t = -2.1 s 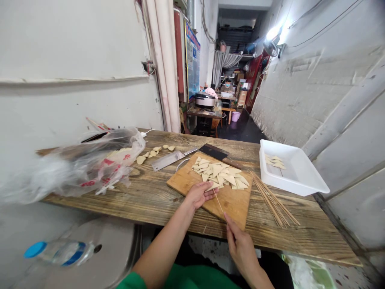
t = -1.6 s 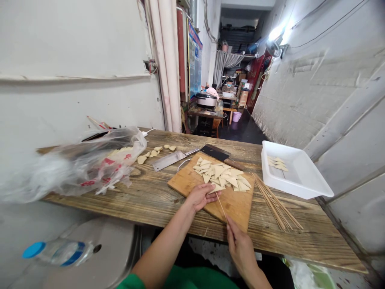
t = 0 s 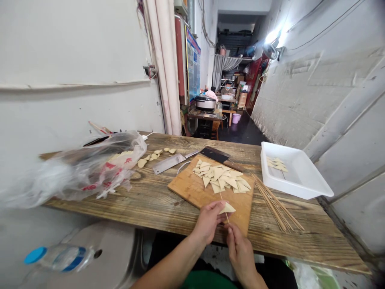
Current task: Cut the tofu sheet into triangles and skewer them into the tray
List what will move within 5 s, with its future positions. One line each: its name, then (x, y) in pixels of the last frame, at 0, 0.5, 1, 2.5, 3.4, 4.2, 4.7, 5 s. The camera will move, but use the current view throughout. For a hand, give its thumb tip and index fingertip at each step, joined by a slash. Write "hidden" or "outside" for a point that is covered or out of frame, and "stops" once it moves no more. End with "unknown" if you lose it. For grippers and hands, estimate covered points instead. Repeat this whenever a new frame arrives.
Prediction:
bamboo skewer: (226, 214) (245, 210) (249, 212) (226, 219) (230, 218) (232, 224) (233, 224) (233, 219)
tofu triangle: (227, 208) (247, 218) (251, 222) (232, 230) (235, 231) (239, 238) (238, 237) (239, 233)
tofu triangle: hidden hidden hidden (216, 192) (222, 195) (227, 202) (230, 207) (237, 217)
left hand: (226, 202)/(229, 203) (235, 192)/(234, 186) (236, 188)/(236, 184) (214, 189)/(217, 189) (222, 192)/(223, 192) (225, 198)/(227, 198) (228, 202)/(231, 202) (236, 212)/(238, 211)
right hand: (231, 232)/(225, 226) (247, 229)/(240, 226) (253, 234)/(245, 232) (235, 241)/(227, 240) (238, 243)/(234, 252) (242, 254)/(235, 253) (242, 253)/(234, 250) (241, 248)/(235, 250)

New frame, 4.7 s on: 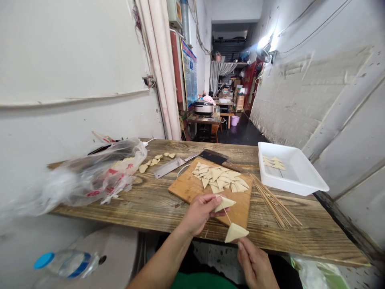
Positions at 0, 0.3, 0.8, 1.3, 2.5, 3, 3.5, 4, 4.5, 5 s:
bamboo skewer: (230, 221) (230, 217) (246, 213) (248, 213) (233, 214) (225, 218) stops
tofu triangle: (235, 233) (235, 229) (250, 224) (252, 224) (238, 228) (232, 232) (231, 232) stops
tofu triangle: (225, 204) (232, 213) (246, 211) (248, 211) (234, 216) (226, 220) stops
left hand: (223, 199)/(227, 199) (231, 208)/(233, 208) (220, 196)/(218, 188) (224, 188)/(222, 186) (210, 202)/(217, 188) (213, 192)/(210, 190) (213, 193)/(212, 192) (214, 194)/(213, 191) (215, 195)/(213, 192) (215, 193)/(215, 192)
right hand: (239, 248)/(232, 246) (238, 243)/(232, 246) (252, 235)/(245, 234) (254, 236)/(247, 234) (240, 239)/(234, 238) (235, 242)/(228, 243) (234, 241)/(227, 243) (233, 240)/(227, 243) (232, 239)/(224, 242) (230, 239)/(224, 244)

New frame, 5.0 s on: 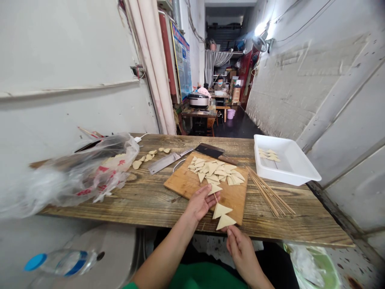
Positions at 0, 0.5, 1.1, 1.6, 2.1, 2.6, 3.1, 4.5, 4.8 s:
bamboo skewer: (221, 210) (221, 211) (222, 210) (223, 210) (220, 207) (219, 206) (221, 206) (276, 156) (275, 156)
tofu triangle: (225, 222) (224, 223) (225, 222) (225, 218) (221, 209) (220, 209) (221, 210) (279, 156) (277, 156)
tofu triangle: (221, 210) (221, 211) (222, 210) (222, 207) (217, 200) (217, 200) (217, 200) (273, 154) (272, 154)
tofu triangle: (214, 189) (215, 190) (218, 192) (220, 195) (215, 188) (214, 189) (215, 189) (267, 153) (266, 153)
left hand: (211, 186)/(212, 186) (212, 188)/(213, 187) (215, 190)/(216, 190) (217, 192)/(219, 192) (215, 189)/(213, 184) (213, 190)/(211, 186) (214, 190)/(211, 186) (205, 188)/(203, 183) (205, 191)/(202, 185)
right hand: (227, 230)/(221, 235) (226, 232)/(219, 236) (227, 232)/(220, 234) (226, 227)/(220, 231) (228, 227)/(221, 226) (227, 227)/(220, 227) (228, 227)/(222, 230) (280, 158)/(284, 157) (280, 160)/(284, 159)

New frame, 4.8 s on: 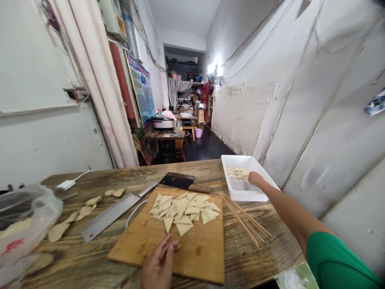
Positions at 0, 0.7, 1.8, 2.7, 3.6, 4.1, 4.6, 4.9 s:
bamboo skewer: hidden (236, 210) (199, 262) (188, 268) stops
tofu triangle: hidden hidden (170, 228) (167, 235) (170, 234) (174, 235) (179, 236) (177, 238)
left hand: (173, 246)/(171, 235) (180, 228)/(181, 221) (172, 227)/(167, 227) (166, 231)/(166, 232) (167, 233)/(166, 228) (170, 235)/(169, 228) (175, 236)/(174, 231) (171, 232)/(172, 231)
right hand: (246, 178)/(249, 176) (243, 219)/(246, 224) outside/(204, 273) outside/(196, 287) outside/(197, 283) outside/(196, 284) stops

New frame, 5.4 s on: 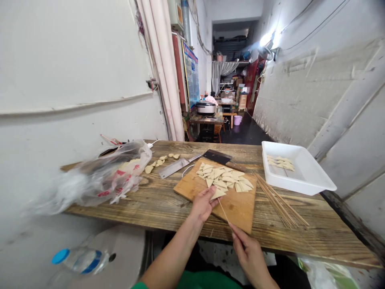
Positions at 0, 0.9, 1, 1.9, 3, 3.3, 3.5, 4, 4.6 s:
bamboo skewer: (224, 214) (227, 215) (228, 215) (239, 205) (237, 206) (227, 214) stops
tofu triangle: (218, 193) (221, 198) (225, 201) (242, 214) (241, 218) (233, 226) stops
tofu triangle: hidden hidden hidden hidden (222, 189) (210, 189) (212, 190) (214, 189) (216, 190)
left hand: (215, 189)/(217, 188) (218, 193)/(220, 192) (221, 195)/(223, 196) (227, 188)/(222, 181) (222, 193)/(222, 190) (212, 184)/(213, 187) (210, 187)/(213, 188) (212, 187)/(214, 188) (215, 187)/(217, 188)
right hand: (234, 236)/(227, 223) (234, 233)/(227, 230) (234, 232)/(228, 229) (244, 224)/(238, 223) (243, 232)/(239, 227) (237, 240)/(231, 236) stops

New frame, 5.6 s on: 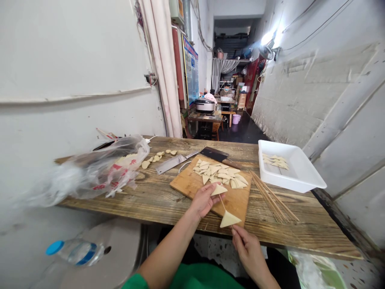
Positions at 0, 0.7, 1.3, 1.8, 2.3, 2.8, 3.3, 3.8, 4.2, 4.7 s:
bamboo skewer: (225, 209) (228, 208) (233, 205) (232, 206) (219, 209) stops
tofu triangle: (229, 220) (231, 217) (235, 214) (235, 215) (223, 219) stops
tofu triangle: (219, 190) (225, 198) (231, 199) (230, 201) (217, 205) stops
tofu triangle: hidden hidden hidden (201, 176) (207, 181) (209, 183) (210, 183) (211, 183) (213, 184) (215, 186)
left hand: (216, 185)/(220, 184) (224, 191)/(227, 193) (212, 183)/(208, 177) (203, 180)/(206, 177) (205, 181)/(205, 180) (208, 182)/(208, 182) (208, 182)/(207, 181) (209, 182)/(208, 181) (213, 184)/(211, 182) (212, 183)/(213, 184)
right hand: (232, 231)/(226, 228) (234, 229)/(229, 227) (238, 224)/(233, 222) (237, 226)/(231, 222) (227, 229)/(222, 228) (227, 229)/(221, 227) (228, 229)/(222, 228) (229, 229)/(222, 228) (230, 229)/(224, 228) (229, 230)/(224, 232)

